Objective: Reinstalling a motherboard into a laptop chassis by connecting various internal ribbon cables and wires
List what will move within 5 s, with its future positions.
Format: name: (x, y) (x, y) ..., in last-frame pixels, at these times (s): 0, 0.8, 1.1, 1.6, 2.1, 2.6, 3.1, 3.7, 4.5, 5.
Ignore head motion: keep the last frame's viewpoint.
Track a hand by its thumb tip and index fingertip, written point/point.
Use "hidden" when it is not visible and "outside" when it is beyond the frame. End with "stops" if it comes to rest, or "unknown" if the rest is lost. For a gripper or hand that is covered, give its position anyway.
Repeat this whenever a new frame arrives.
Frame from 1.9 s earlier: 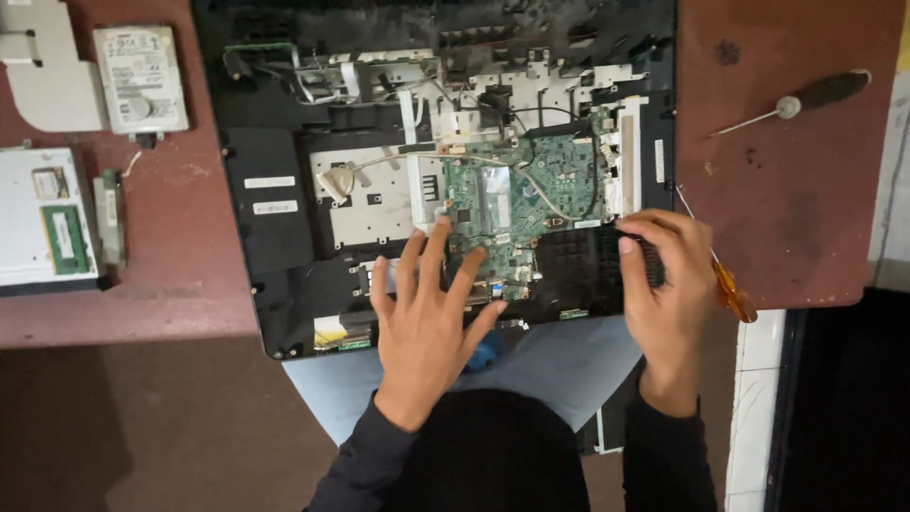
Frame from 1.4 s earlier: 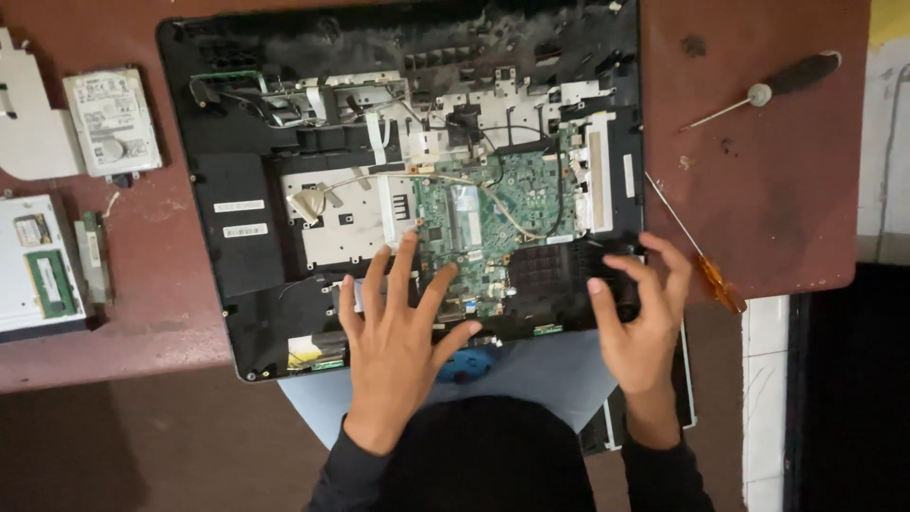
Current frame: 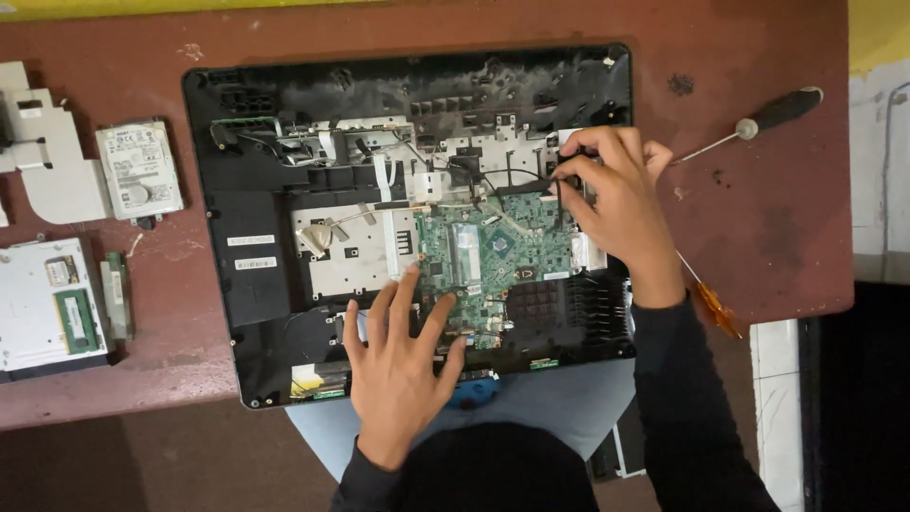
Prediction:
grey and black display cable: (476, 199) (473, 190) (474, 188) (469, 184) (472, 184) (471, 179) (469, 175) (467, 169) (468, 143) (467, 143)

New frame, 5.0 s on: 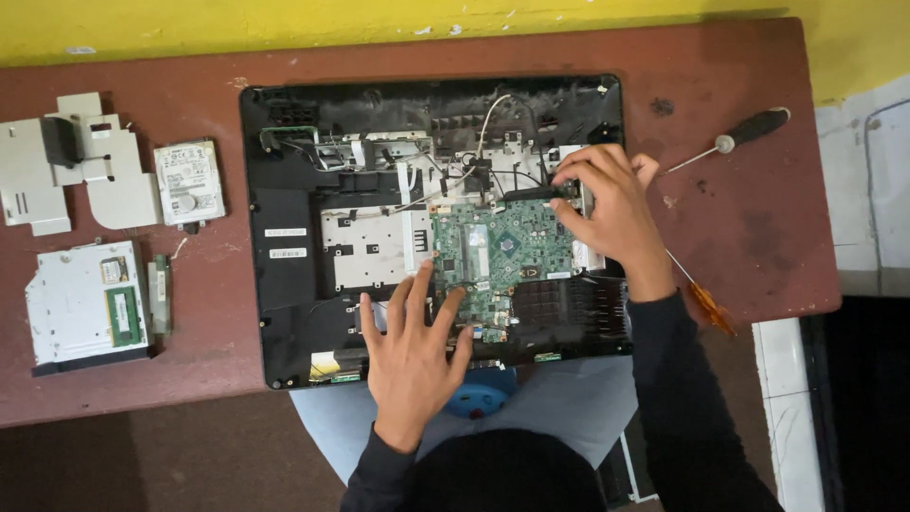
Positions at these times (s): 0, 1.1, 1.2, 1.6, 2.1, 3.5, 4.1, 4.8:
left hand: (469, 324)/(460, 291) (468, 324)/(455, 292) (467, 326)/(457, 292) (466, 325)/(454, 294) (466, 329)/(450, 296) (472, 338)/(437, 292) stops
right hand: (553, 200)/(557, 191) (571, 189)/(550, 185) (565, 196)/(552, 185) (558, 198)/(551, 180) (550, 319)/(565, 290) (538, 282)/(536, 253) (494, 232)/(492, 227) (504, 243)/(500, 240)

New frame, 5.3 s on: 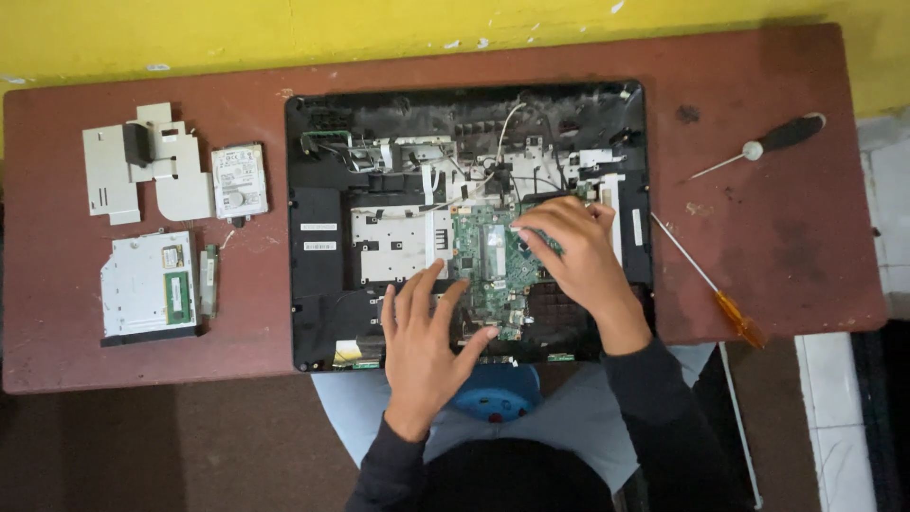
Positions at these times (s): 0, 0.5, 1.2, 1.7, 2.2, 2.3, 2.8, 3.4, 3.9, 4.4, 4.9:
grey and black display cable: (498, 156) (498, 155) (501, 222) (495, 234) (491, 222) (490, 221) (472, 217) stops
left hand: (498, 327)/(466, 283) (472, 191)/(462, 187) (459, 230)/(458, 226) (452, 280)/(447, 272) (471, 252)/(464, 253) (471, 251)/(463, 253) (457, 242)/(453, 248) (464, 246)/(459, 251) stops
right hand: (526, 230)/(514, 229) (533, 228)/(524, 227) (546, 223)/(523, 219) (588, 205)/(563, 184) (579, 208)/(570, 189) (584, 202)/(571, 190) (616, 200)/(589, 184) (621, 202)/(601, 206) (620, 221)/(587, 222) (619, 224)/(598, 219) (622, 220)/(601, 212)

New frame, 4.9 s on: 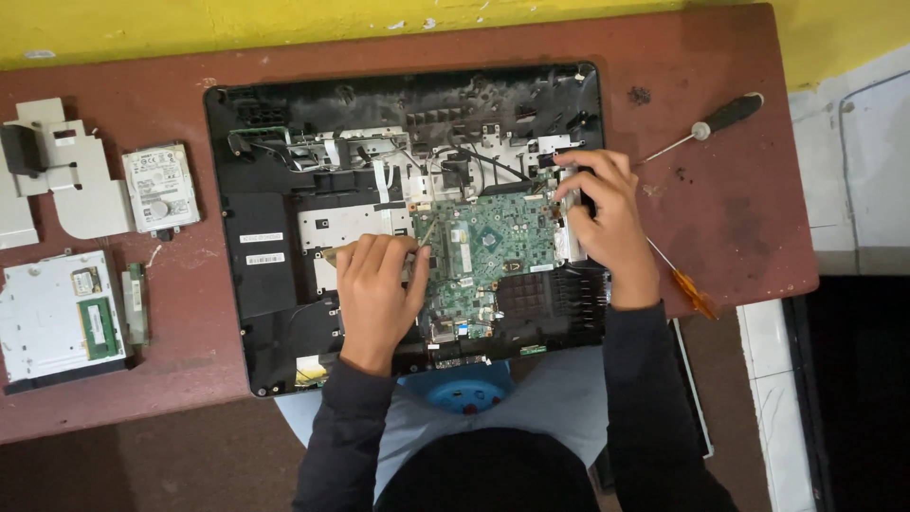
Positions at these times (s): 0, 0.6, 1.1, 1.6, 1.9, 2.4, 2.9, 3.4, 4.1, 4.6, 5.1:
left hand: (422, 248)/(417, 253) (417, 244)/(411, 251) (410, 243)/(407, 249) (416, 246)/(411, 251) (423, 248)/(418, 251) (424, 246)/(419, 252) (424, 248)/(418, 252) (425, 249)/(417, 253) (431, 248)/(408, 227) stops
right hand: (580, 211)/(559, 203) (561, 206)/(553, 202) (547, 208)/(548, 195) (543, 187)/(529, 173) (539, 199)/(528, 179) (532, 191)/(537, 182) stops

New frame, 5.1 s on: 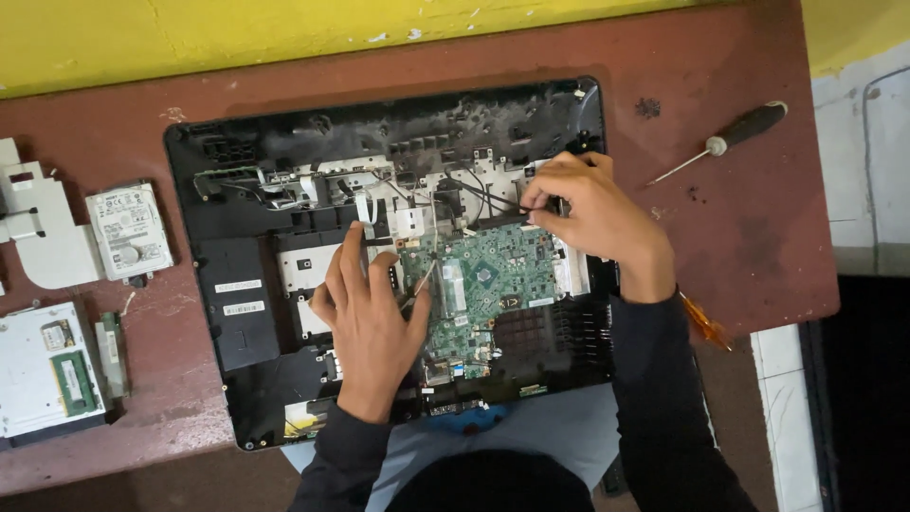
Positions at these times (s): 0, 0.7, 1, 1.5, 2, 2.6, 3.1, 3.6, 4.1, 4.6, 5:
grey and black display cable: (435, 253) (432, 250) (433, 250) (433, 249) (432, 247) (433, 244) (435, 236) stops
right hand: (532, 216)/(535, 216) (529, 213)/(531, 211) (531, 216)/(533, 213) (534, 219)/(530, 215) (548, 223)/(524, 205) (523, 233)/(518, 203) (527, 228)/(512, 186) (518, 351)/(516, 341) (488, 411)/(492, 390) (483, 405)/(485, 399) (481, 401)/(484, 397)

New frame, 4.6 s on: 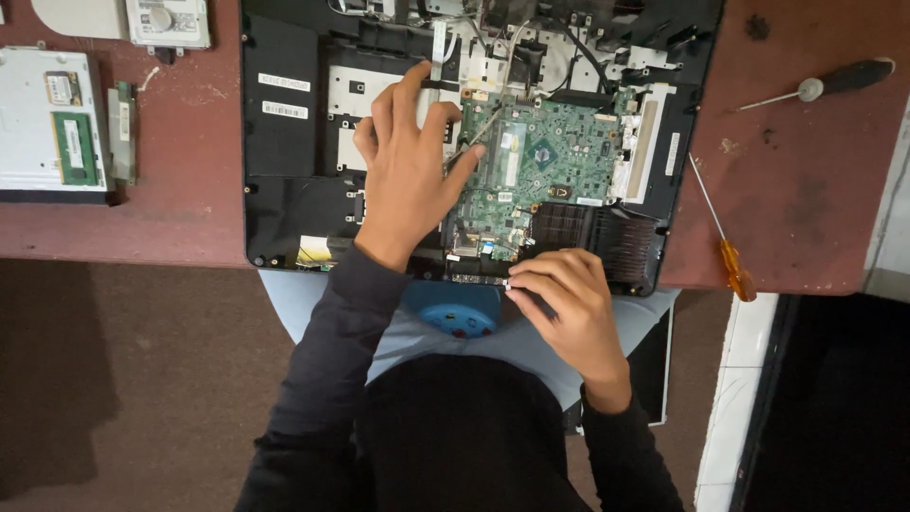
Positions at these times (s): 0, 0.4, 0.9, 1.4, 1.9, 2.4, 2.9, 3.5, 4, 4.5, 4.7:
left hand: (480, 142)/(452, 124) (481, 143)/(450, 127) (478, 146)/(450, 127) (475, 150)/(448, 128) (477, 143)/(449, 125) (504, 157)/(462, 114) (497, 294)/(497, 274) (500, 282)/(498, 266) (504, 288)/(505, 287) stops
right hand: (508, 289)/(512, 283) (507, 284)/(511, 280) (505, 285)/(509, 281) (503, 289)/(507, 283) (503, 285)/(505, 282) (506, 286)/(508, 286) (509, 282)/(512, 282) (512, 281)/(512, 280) (519, 276)/(531, 263) (517, 274)/(523, 253) (513, 274)/(519, 253)

